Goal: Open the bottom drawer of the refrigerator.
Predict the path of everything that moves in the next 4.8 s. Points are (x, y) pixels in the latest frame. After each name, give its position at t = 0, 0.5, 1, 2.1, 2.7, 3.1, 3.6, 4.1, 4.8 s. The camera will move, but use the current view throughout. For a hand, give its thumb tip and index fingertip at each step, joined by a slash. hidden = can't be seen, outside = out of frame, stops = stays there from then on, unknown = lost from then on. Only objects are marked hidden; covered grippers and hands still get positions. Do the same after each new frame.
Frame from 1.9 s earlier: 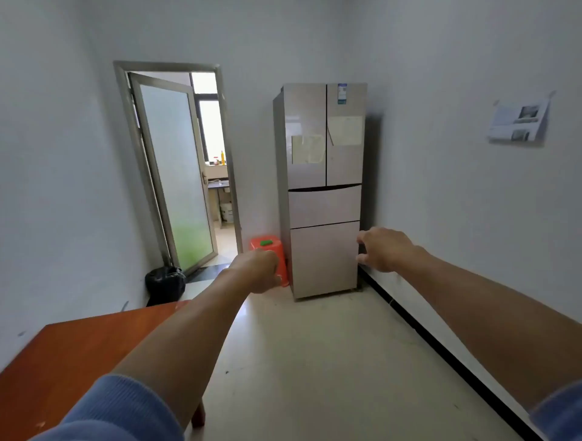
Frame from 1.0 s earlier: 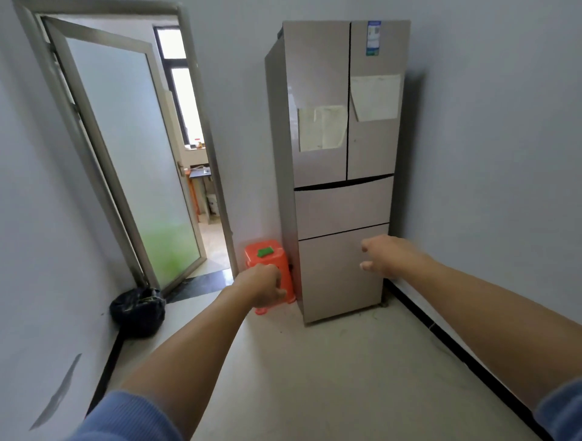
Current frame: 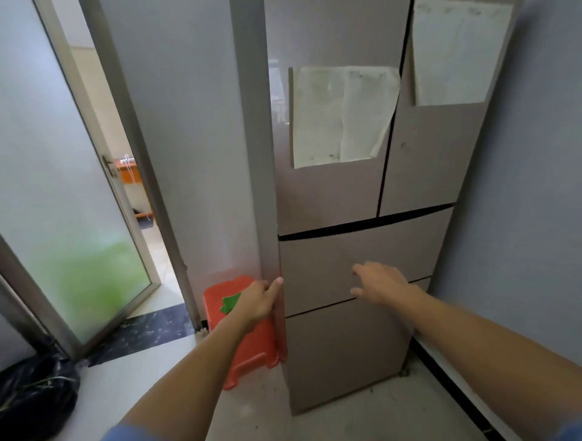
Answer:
refrigerator compartment door: (364, 259) (364, 259) (368, 274) (485, 320) (470, 299) (482, 284) stops
clear plastic fridge drawer: hidden hidden (330, 254) (330, 254) (330, 254) (330, 254) (330, 254) (340, 272) (355, 269)
left hand: (281, 276)/(273, 303) (287, 229)/(284, 240) (312, 259)/(306, 281) outside outside (495, 268)/(488, 269) (361, 277)/(362, 283) (309, 247)/(317, 247) (322, 266)/(333, 274)
right hand: (350, 287)/(354, 271) (322, 247)/(331, 236) (355, 270)/(354, 254) outside outside outside (420, 254)/(418, 261) (386, 231)/(376, 236) (412, 243)/(398, 249)

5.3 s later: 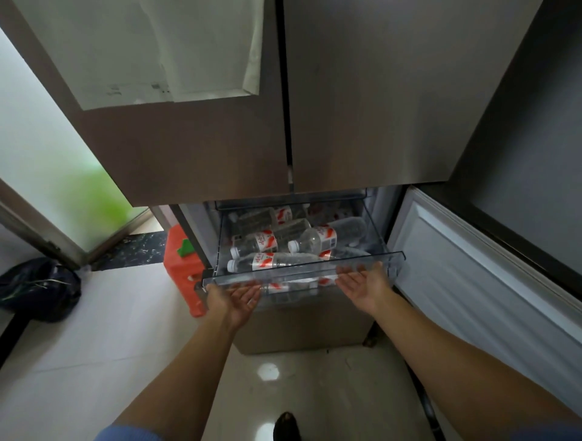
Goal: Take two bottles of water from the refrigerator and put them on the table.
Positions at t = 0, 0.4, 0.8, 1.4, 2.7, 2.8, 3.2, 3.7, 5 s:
water bottle with red label: (273, 263) (273, 263) (273, 263) (275, 261) (229, 251) (229, 248) (171, 291) outside hidden
water bottle with red label: (329, 237) (329, 237) (329, 237) (329, 237) (336, 235) (346, 238) (335, 246) outside hidden
left hand: (210, 281)/(245, 285) (212, 283)/(234, 302) (210, 265)/(210, 281) (227, 245)/(226, 252) (188, 218)/(189, 232) (195, 214)/(191, 222) (109, 257)/(92, 266) unknown
right hand: (373, 262)/(353, 266) (304, 246)/(316, 252) (285, 267)/(299, 252) (290, 239)/(295, 245) (326, 245)/(331, 225) (341, 229)/(352, 219) (317, 197)/(331, 193) outside unknown

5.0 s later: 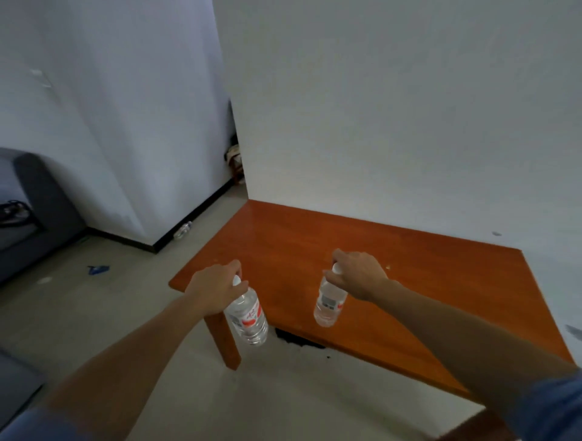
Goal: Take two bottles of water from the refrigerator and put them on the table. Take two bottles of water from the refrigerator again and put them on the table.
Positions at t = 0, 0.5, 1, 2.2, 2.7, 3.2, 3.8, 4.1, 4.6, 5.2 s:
water bottle with red label: (246, 314) (235, 233) (272, 196) (281, 198) (281, 198) hidden hidden hidden hidden hidden
water bottle with red label: (331, 298) (291, 232) (296, 195) (297, 200) (297, 200) hidden hidden hidden hidden hidden
left hand: (249, 281)/(237, 280) (238, 206)/(234, 206) (273, 178)/(272, 176) (271, 185)/(271, 185) (348, 227)/(351, 225) outside unknown
right hand: (322, 268)/(333, 262) (290, 210)/(296, 208) (295, 179)/(296, 176) (303, 191)/(307, 182) (384, 246)/(395, 239) unknown

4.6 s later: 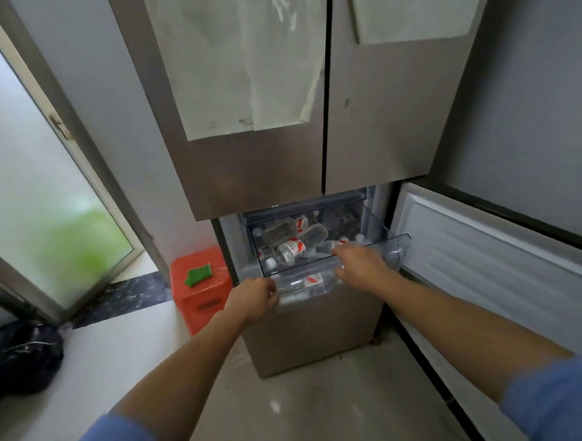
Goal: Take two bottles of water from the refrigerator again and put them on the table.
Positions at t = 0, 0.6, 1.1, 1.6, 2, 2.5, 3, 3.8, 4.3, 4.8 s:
water bottle with red label: (298, 246) (289, 251) (293, 240) (304, 238) (295, 243) (292, 246) (289, 248) (286, 236) (112, 400) hidden
water bottle with red label: (332, 247) (332, 247) (332, 247) (332, 247) (332, 247) (338, 244) (326, 244) (346, 213) (219, 289) outside
left hand: (279, 294)/(276, 295) (268, 265)/(265, 267) (278, 229)/(272, 239) (279, 217)/(273, 226) (274, 224)/(268, 229) (270, 232)/(264, 236) (272, 234)/(266, 238) (276, 209)/(266, 213) (60, 350)/(39, 372) unknown
right hand: (335, 266)/(332, 251) (303, 251)/(292, 237) (295, 254)/(288, 238) (353, 249)/(356, 244) (356, 261)/(358, 255) (337, 244)/(343, 242) (312, 244)/(315, 243) (336, 198)/(343, 197) (180, 272)/(195, 256) unknown

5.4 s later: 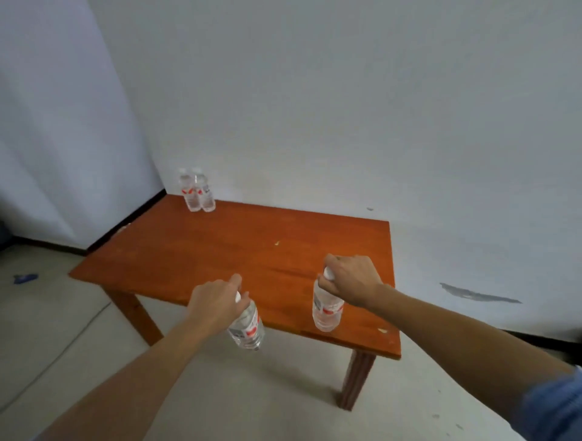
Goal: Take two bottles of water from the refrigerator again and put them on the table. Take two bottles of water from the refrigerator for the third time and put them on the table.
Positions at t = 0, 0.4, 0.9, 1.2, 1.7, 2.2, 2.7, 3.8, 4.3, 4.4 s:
water bottle with red label: (245, 324) (179, 274) (158, 205) (161, 193) (171, 187) (177, 192) (177, 192) hidden hidden hidden
water bottle with red label: (328, 302) (258, 262) (221, 213) (217, 201) (217, 200) (217, 200) (217, 200) hidden hidden hidden
left hand: (250, 287)/(237, 288) (191, 243)/(185, 246) (168, 189)/(164, 189) (173, 181)/(172, 179) (178, 179)/(178, 177) (188, 166)/(191, 166) (231, 217)/(238, 216) unknown
right hand: (316, 271)/(331, 270) (241, 229)/(255, 228) (208, 185)/(217, 185) (205, 177)/(213, 177) (206, 179)/(209, 170) (214, 176)/(221, 169) (243, 248)/(262, 243) unknown

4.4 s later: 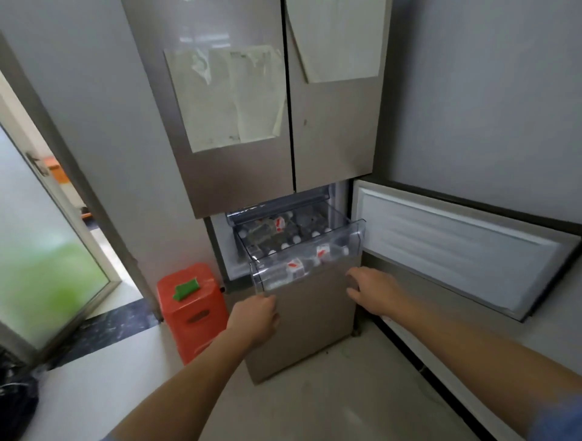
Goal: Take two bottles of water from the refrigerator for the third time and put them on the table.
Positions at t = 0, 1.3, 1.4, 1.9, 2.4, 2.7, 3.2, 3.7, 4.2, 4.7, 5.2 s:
clear plastic fridge drawer: (298, 244) (298, 244) (298, 244) (304, 239) (308, 230) (308, 224) stops
water bottle with red label: (323, 252) (323, 252) (323, 252) (323, 252) (323, 252) (312, 253) (314, 236) (286, 223) (249, 253) (253, 257) (271, 226)
water bottle with red label: (294, 267) (294, 267) (294, 267) (294, 267) (294, 267) (294, 267) (294, 267) (294, 267) (294, 267) (295, 266) (298, 233)
left hand: (279, 310)/(273, 309) (309, 246)/(293, 256) (311, 244)/(292, 256) (313, 256)/(296, 264) (313, 252)/(293, 264) (309, 251)/(292, 258) (302, 236)/(287, 246) (289, 242)/(273, 230) (250, 242)/(244, 247) (246, 238)/(240, 243) (272, 208)/(252, 205)
right hand: (345, 287)/(346, 272) (317, 243)/(323, 239) (317, 240)/(324, 238) (325, 238)/(340, 246) (323, 234)/(336, 245) (325, 249)/(328, 248) (322, 236)/(321, 237) (297, 207)/(294, 215) (286, 266)/(287, 270) (296, 270)/(302, 271) (292, 225)/(299, 224)

